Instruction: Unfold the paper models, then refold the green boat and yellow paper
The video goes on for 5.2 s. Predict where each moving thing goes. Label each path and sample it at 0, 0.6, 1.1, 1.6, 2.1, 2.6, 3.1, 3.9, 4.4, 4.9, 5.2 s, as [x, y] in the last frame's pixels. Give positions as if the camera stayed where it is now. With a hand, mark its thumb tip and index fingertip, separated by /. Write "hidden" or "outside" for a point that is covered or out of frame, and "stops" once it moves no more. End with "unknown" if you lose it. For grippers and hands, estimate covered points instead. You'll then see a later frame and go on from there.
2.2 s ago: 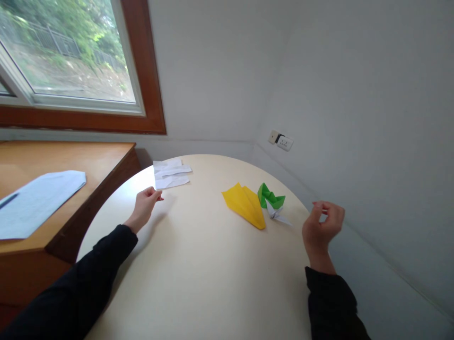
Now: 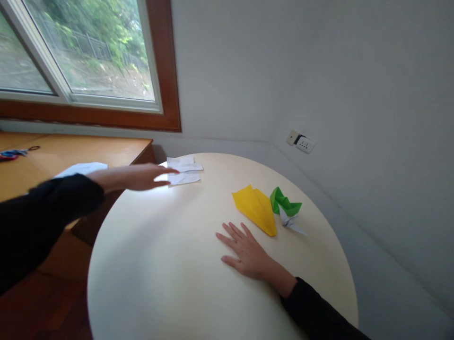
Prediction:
yellow paper (folded airplane): [255, 208] [255, 208] [255, 208] [255, 208] [252, 201] [240, 196] [231, 185] [217, 192] stops
right hand: [223, 260]/[216, 236] [222, 259]/[217, 236] [225, 247]/[220, 241] [242, 221]/[237, 209] [253, 220]/[253, 205] [243, 215]/[238, 205] [241, 198]/[235, 202] [226, 204]/[224, 202] [227, 203]/[226, 200] [229, 202]/[229, 198] [231, 204]/[236, 197]

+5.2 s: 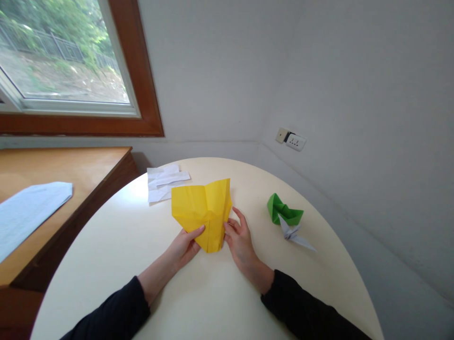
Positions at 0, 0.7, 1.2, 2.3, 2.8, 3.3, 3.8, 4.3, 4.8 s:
yellow paper (folded airplane): [206, 212] [203, 210] [204, 213] [209, 211] [209, 214] [208, 206] [203, 204] [201, 202] [199, 206]
left hand: [206, 226]/[208, 216] [206, 226]/[209, 215] [203, 225]/[211, 218] [200, 228]/[203, 209] [205, 235]/[209, 221] [191, 219]/[194, 207] [187, 216]/[190, 206] [185, 215]/[187, 208] [183, 212]/[185, 205]
right hand: [225, 222]/[230, 210] [215, 229]/[217, 212] [216, 230]/[216, 213] [223, 222]/[228, 209] [228, 219]/[231, 207] [228, 219]/[234, 203] [227, 220]/[232, 205] [223, 225]/[226, 222] [233, 225]/[226, 227]

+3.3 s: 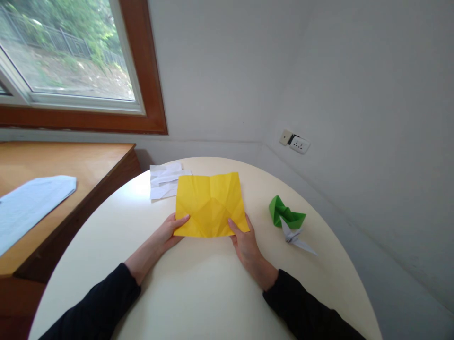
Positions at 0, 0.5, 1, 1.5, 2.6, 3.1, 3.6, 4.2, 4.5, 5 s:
yellow paper (folded airplane): [210, 205] [205, 204] [202, 201] [201, 205] [200, 212] [202, 217] [204, 219] stops
left hand: [192, 217]/[196, 206] [188, 214]/[192, 204] [186, 213]/[189, 207] [184, 211]/[187, 204] [187, 212]/[186, 202] [187, 211]/[166, 190] [197, 228]/[204, 224] [199, 246]/[203, 231] [201, 250]/[202, 231] [199, 228]/[202, 228]
right hand: [229, 219]/[236, 204] [228, 220]/[234, 206] [224, 225]/[226, 222] [234, 225]/[227, 227] [210, 248]/[212, 220] [210, 250]/[214, 222] [211, 247]/[214, 226] [212, 246]/[216, 226] [212, 247]/[219, 229] [231, 228]/[234, 246]

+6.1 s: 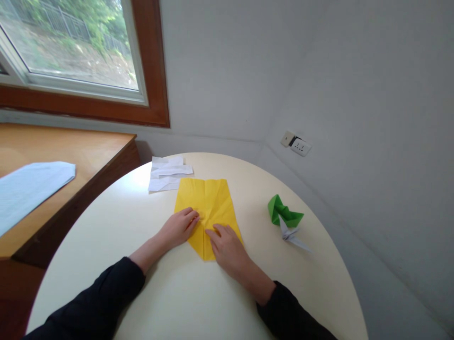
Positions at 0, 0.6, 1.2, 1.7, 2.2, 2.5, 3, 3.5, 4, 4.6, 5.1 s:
yellow paper (folded airplane): [207, 215] [209, 215] [207, 218] [209, 228] [208, 227] [207, 228] [208, 233] [209, 234] stops
left hand: [199, 217]/[198, 222] [189, 205]/[190, 213] [201, 223]/[203, 218] [205, 225]/[209, 214] [213, 240]/[207, 213] [214, 244]/[207, 216] [213, 266]/[206, 232] [212, 275]/[206, 237] [210, 277]/[213, 243] [206, 293]/[216, 259] [202, 306]/[215, 272]
right hand: [213, 239]/[205, 232] [200, 254]/[195, 240] [196, 261]/[192, 240] [176, 330]/[175, 275] [205, 223]/[201, 210] [204, 228]/[202, 212] [201, 232]/[197, 217] [199, 233]/[196, 218] [201, 220]/[199, 207] [207, 205]/[205, 195] [209, 198]/[209, 189]

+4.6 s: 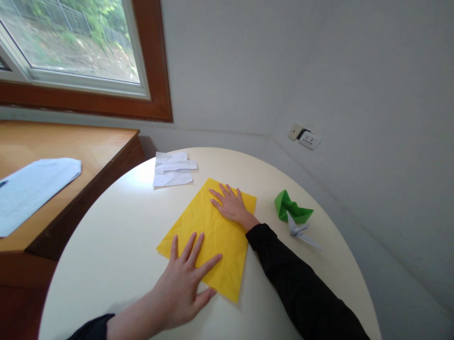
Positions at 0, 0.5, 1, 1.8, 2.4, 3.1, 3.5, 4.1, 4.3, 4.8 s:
yellow paper (folded airplane): [212, 231] [212, 232] [212, 232] [215, 241] [199, 227] [197, 230] [199, 233] [186, 235] [171, 233] [161, 224]
left hand: [213, 288]/[222, 255] [209, 301]/[222, 268] [209, 305]/[223, 272] [188, 314]/[206, 281] [217, 220]/[209, 205] [194, 228]/[184, 212] [173, 227]/[161, 211] [152, 232]/[147, 214] [142, 231]/[147, 214] unknown

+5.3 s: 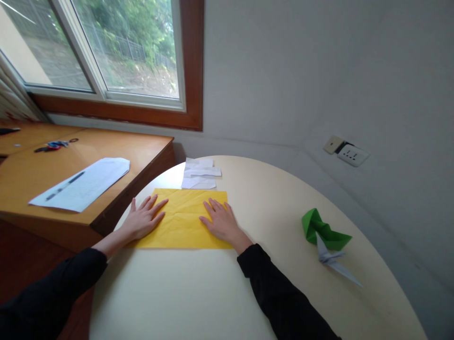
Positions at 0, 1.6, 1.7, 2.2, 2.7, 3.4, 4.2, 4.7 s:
yellow paper (folded airplane): [186, 218] [177, 214] stops
white paper crane: [330, 258] [330, 258] [330, 258] [325, 258] [230, 231] [225, 228] [228, 230] [229, 234]
right hand: [201, 217]/[204, 202] [353, 261]/[359, 251] [349, 258]/[352, 251] [319, 258]/[314, 256] [228, 242]/[220, 240] [227, 240]/[235, 211] [228, 236]/[233, 215] [236, 229]/[232, 222]

